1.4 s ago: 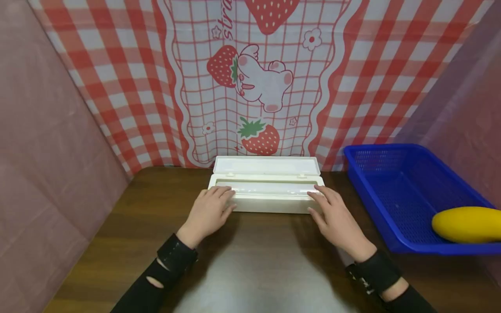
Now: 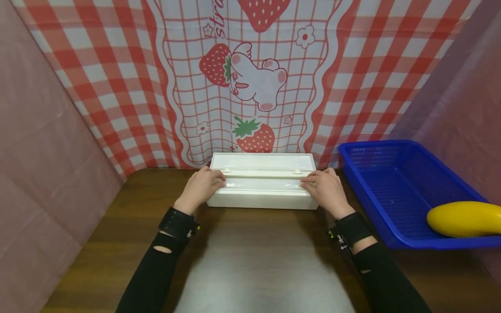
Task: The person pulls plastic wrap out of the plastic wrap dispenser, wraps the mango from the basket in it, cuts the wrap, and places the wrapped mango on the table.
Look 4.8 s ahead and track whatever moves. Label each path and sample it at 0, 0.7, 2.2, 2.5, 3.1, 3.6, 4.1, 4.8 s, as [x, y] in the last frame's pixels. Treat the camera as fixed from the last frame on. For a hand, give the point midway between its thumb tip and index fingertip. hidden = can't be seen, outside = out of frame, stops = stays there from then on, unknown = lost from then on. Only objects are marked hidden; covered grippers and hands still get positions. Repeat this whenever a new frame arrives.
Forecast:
clear plastic wrap sheet: [263, 184] [264, 182] [264, 181] [265, 180] [265, 176] [266, 171] [266, 168] [267, 165]
left hand: [230, 182] [229, 175] [227, 172] [225, 171] [222, 166] [217, 158] [213, 153] [206, 150]
right hand: [305, 182] [308, 179] [312, 182] [315, 174] [319, 166] [325, 158] [333, 154] [346, 150]

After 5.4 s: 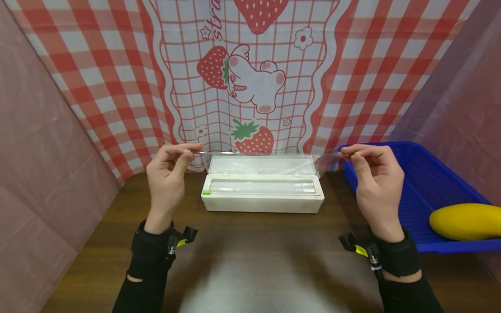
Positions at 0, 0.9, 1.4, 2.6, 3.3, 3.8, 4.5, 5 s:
clear plastic wrap sheet: [266, 168] [266, 178] [266, 186] [265, 249] stops
left hand: [196, 153] [188, 166] [193, 177] [217, 285] [221, 290] [224, 292] [225, 296] [229, 285]
right hand: [358, 155] [369, 162] [361, 171] [323, 280] [320, 292] [341, 276] [440, 194] unknown

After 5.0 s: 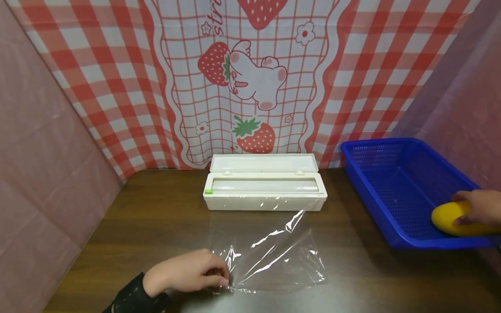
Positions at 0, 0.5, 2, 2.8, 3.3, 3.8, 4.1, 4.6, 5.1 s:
yellow mango: [467, 220] [465, 222] [270, 251] [269, 282] [264, 269] [260, 272] [260, 271] stops
clear plastic wrap sheet: [266, 246] [266, 246] [265, 243] [264, 245] [265, 243] [266, 243] [265, 242] [266, 239] [266, 236]
left hand: [231, 282] [233, 283] [226, 303] [226, 305] [221, 297] [218, 297] [219, 289] [234, 263] [247, 246]

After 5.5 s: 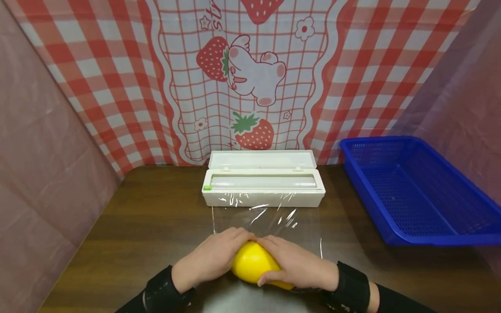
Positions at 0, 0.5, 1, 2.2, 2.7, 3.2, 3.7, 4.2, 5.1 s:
yellow mango: [262, 263] [265, 258] [266, 258] [268, 257] [269, 259] [267, 255] [264, 252] [262, 248] [262, 236]
clear plastic wrap sheet: [266, 231] [266, 231] [267, 233] [266, 229] [267, 231] [266, 228] [265, 227] [264, 225] [264, 221]
left hand: [255, 243] [256, 242] [256, 242] [258, 243] [260, 245] [259, 241] [252, 231] [256, 252] [252, 226]
right hand: [260, 257] [297, 256] [324, 277] [293, 241] [293, 243] [293, 256] [290, 252] [288, 247] [284, 231]

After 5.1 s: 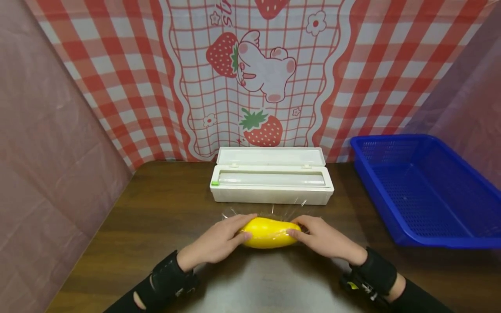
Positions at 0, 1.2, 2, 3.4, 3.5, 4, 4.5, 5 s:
yellow mango: [269, 233] [270, 220] [273, 218] [268, 211] stops
clear plastic wrap sheet: [271, 218] [270, 215] [273, 213] [269, 208] stops
left hand: [259, 222] [256, 203] [270, 221] [259, 208] stops
right hand: [292, 229] [295, 219] [293, 210] [289, 212] [290, 212] [293, 209] stops

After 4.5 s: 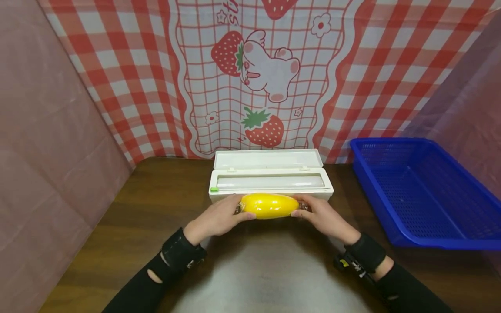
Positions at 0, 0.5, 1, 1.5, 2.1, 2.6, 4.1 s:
yellow mango: [269, 206] [268, 206] [269, 208] [268, 208] [269, 211] [270, 212] [270, 217]
left hand: [259, 208] [259, 207] [258, 209] [253, 212] [252, 212] [252, 212] [264, 220]
right hand: [294, 205] [294, 206] [295, 209] [296, 210] [296, 212] [296, 212] [298, 217]

